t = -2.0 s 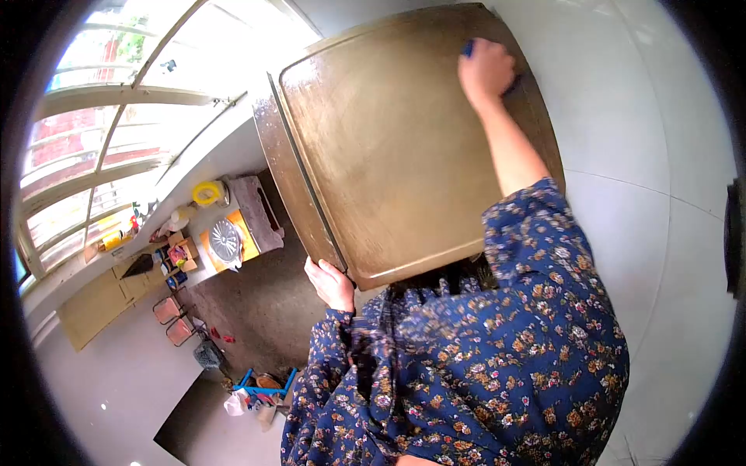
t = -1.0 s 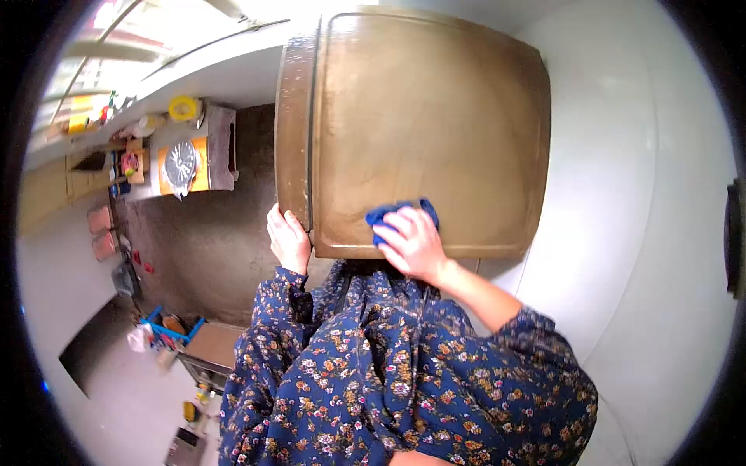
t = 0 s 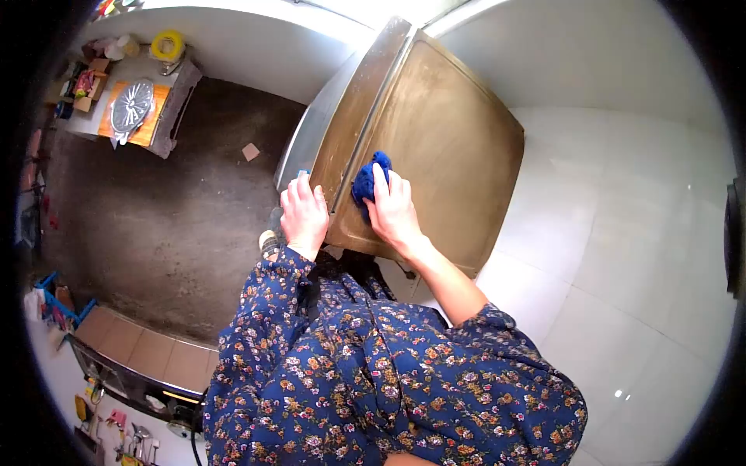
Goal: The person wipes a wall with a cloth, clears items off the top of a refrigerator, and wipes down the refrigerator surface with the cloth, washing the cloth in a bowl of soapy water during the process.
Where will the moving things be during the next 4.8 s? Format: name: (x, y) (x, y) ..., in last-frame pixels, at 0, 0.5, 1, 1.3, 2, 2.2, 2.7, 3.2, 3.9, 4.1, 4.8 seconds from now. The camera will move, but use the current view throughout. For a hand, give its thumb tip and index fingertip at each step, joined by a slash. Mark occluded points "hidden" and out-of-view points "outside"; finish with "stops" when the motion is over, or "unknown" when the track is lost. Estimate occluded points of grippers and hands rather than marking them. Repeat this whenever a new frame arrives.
blue cloth: (369, 179) (425, 54) (372, 200) (412, 80) (379, 165) (424, 44) (372, 182) (430, 94) (423, 82) (391, 215) (404, 226)
right hand: (369, 200)/(378, 162) (420, 51)/(438, 50) (366, 211)/(382, 184) (409, 81)/(428, 69) (380, 184)/(384, 150) (423, 46)/(437, 35) (378, 207)/(370, 172) (426, 102)/(442, 84) (419, 91)/(434, 71) (392, 237)/(387, 212) (403, 251)/(401, 224)

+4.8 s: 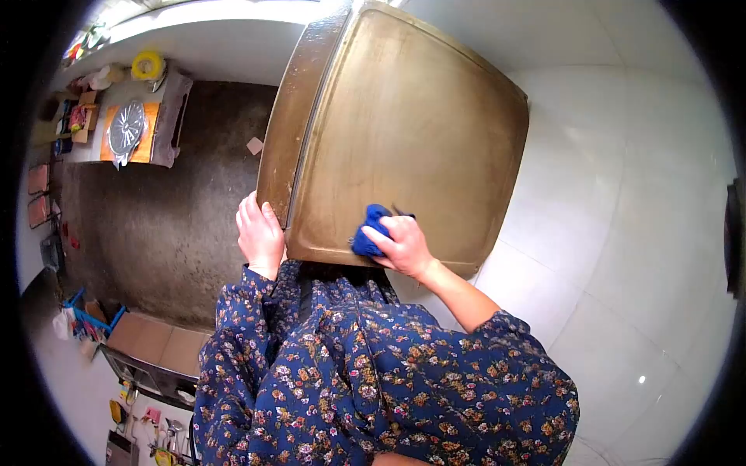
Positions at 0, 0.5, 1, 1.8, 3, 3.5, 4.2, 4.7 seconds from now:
blue cloth: (373, 231) (425, 88) (382, 61) (292, 147) (378, 56) (354, 121) (330, 186) (342, 106)
left hand: (266, 204)/(255, 192) (264, 206)/(253, 193) (263, 203)/(252, 192) (281, 200)/(270, 188) (304, 200)/(290, 184) (295, 211)/(281, 196) (289, 205)/(277, 191) (289, 191)/(278, 180)
right hand: (376, 254)/(366, 231) (420, 96)/(435, 77) (375, 72)/(392, 46) (296, 154)/(294, 128) (375, 59)/(387, 42) (358, 139)/(357, 111) (342, 203)/(326, 188) (347, 118)/(348, 97)

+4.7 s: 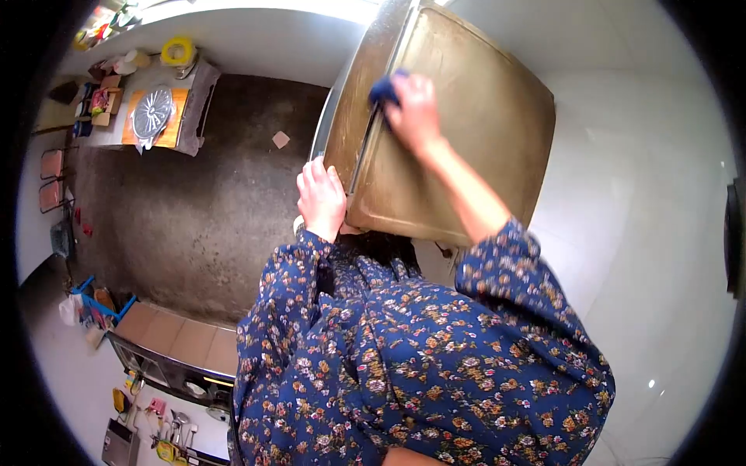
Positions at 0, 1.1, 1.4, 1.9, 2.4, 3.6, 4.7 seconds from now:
blue cloth: (387, 91) (398, 117) (390, 116) (488, 216) (410, 193) (538, 154) (532, 169)
left hand: (331, 169)/(319, 158) (349, 155)/(337, 145) (347, 153)/(335, 144) (336, 146)/(323, 137) (324, 144)/(312, 134) (323, 157)/(308, 146) (326, 157)/(310, 147)
right hand: (391, 103)/(394, 83) (400, 123)/(408, 102) (383, 128)/(394, 109) (484, 208)/(496, 207) (394, 202)/(412, 195) (530, 158)/(544, 152) (524, 175)/(538, 166)

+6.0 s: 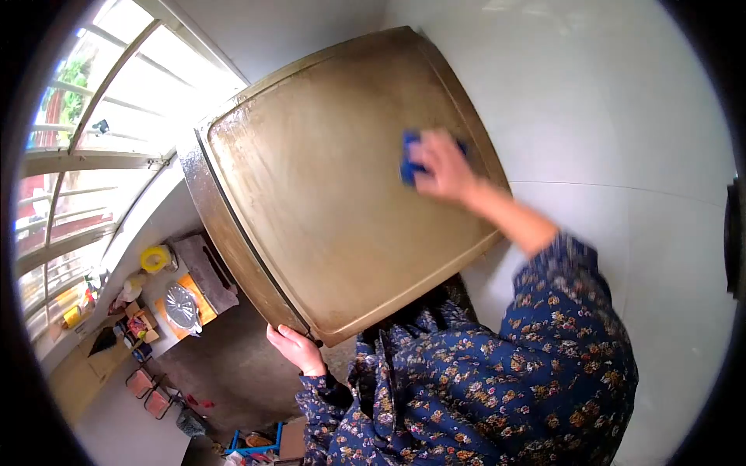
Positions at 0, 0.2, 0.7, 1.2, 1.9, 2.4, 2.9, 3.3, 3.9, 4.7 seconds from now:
blue cloth: (417, 156) (432, 221) (377, 109) (326, 65) (349, 68) (460, 231) (430, 81) (470, 148) (490, 198) (495, 204)
right hand: (415, 179)/(413, 156) (433, 244)/(420, 225) (372, 129)/(373, 101) (324, 77)/(323, 52) (346, 75)/(350, 52) (458, 253)/(453, 229) (429, 88)/(437, 69) (464, 150)/(475, 132) (482, 196)/(497, 185) (489, 198)/(505, 195)

